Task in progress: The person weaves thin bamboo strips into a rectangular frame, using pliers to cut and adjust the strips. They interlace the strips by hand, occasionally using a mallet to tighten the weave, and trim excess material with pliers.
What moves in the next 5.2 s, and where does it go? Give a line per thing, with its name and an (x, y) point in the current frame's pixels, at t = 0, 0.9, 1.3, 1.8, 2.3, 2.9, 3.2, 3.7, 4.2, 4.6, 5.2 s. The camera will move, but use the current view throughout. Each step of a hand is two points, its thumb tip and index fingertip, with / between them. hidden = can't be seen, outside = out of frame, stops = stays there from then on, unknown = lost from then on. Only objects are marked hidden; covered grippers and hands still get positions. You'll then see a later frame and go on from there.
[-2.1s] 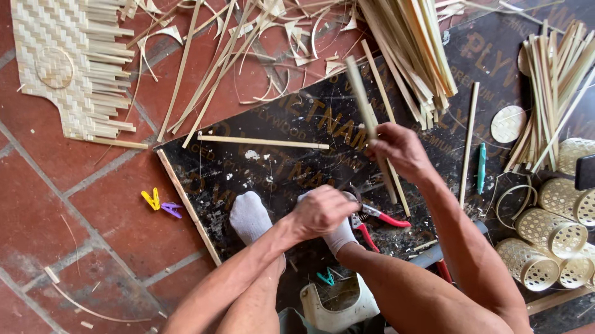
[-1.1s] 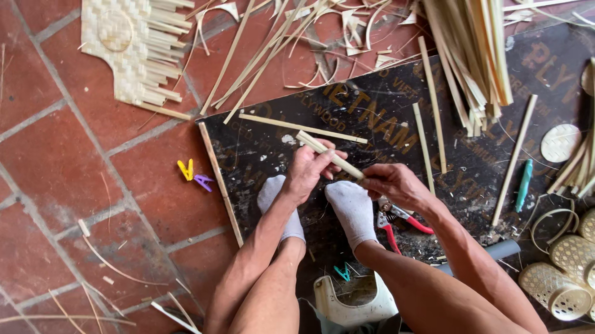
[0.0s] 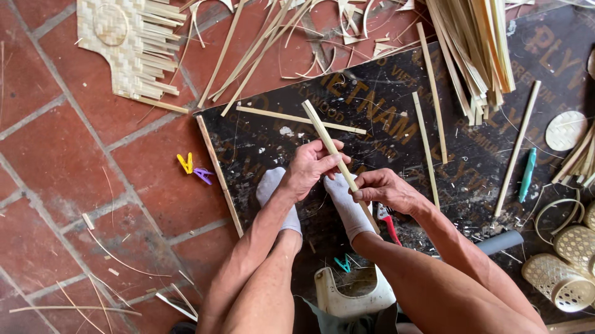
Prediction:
short bundle of bamboo strips: (340, 164) (366, 75) (371, 83) (379, 98) (370, 82) (370, 86) (352, 92) stops
long bundle of bamboo strips: hidden hidden hidden hidden hidden hidden hidden hidden (502, 35) (305, 93) (254, 124)
left hand: (337, 156)/(341, 146) (288, 161)/(288, 154) (288, 162)/(287, 155) (293, 163)/(290, 158) (295, 165)/(292, 160) (290, 165)/(287, 160) (289, 167)/(287, 162) (289, 166)/(288, 161) (289, 166)/(287, 161) (314, 119)/(316, 102) (263, 119)/(277, 112)
right hand: (356, 194)/(353, 197) (375, 114)/(378, 107) (382, 124)/(392, 109) (366, 161)/(369, 151) (392, 136)/(394, 129) (392, 136)/(393, 128) (401, 126)/(402, 122) (479, 67)/(479, 68) (500, 66)/(495, 64) (340, 147)/(326, 138) (314, 167)/(310, 176)

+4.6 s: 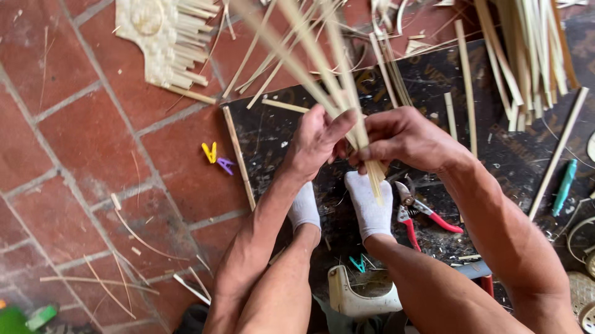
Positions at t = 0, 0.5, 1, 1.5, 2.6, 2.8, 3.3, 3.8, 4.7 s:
long bundle of bamboo strips: (335, 93) (282, 121) (312, 168) (312, 174) (415, 120) (381, 150) (344, 144) (328, 119) (296, 194)
left hand: (343, 120)/(345, 102) (292, 116)/(305, 110) (319, 171)/(325, 152) (331, 175)/(326, 158) (339, 190)/(345, 176) (335, 195)/(327, 154) (343, 149)/(346, 134) (333, 122)/(334, 98) (318, 187)/(316, 181)
right hand: (368, 150)/(353, 139) (339, 168)/(334, 177) (346, 175)/(341, 171) (326, 178)/(319, 169) (377, 125)/(367, 127) (346, 174)/(344, 167) (338, 181)/(328, 165) (327, 157)/(329, 151) (304, 183)/(304, 172)

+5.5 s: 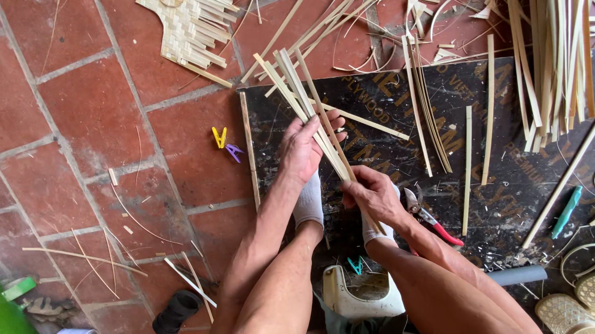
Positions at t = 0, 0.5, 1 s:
long bundle of bamboo strips: (325, 141) (331, 145) (326, 153)
left hand: (314, 117)/(321, 105) (324, 121)/(329, 117) (324, 132)/(324, 132)

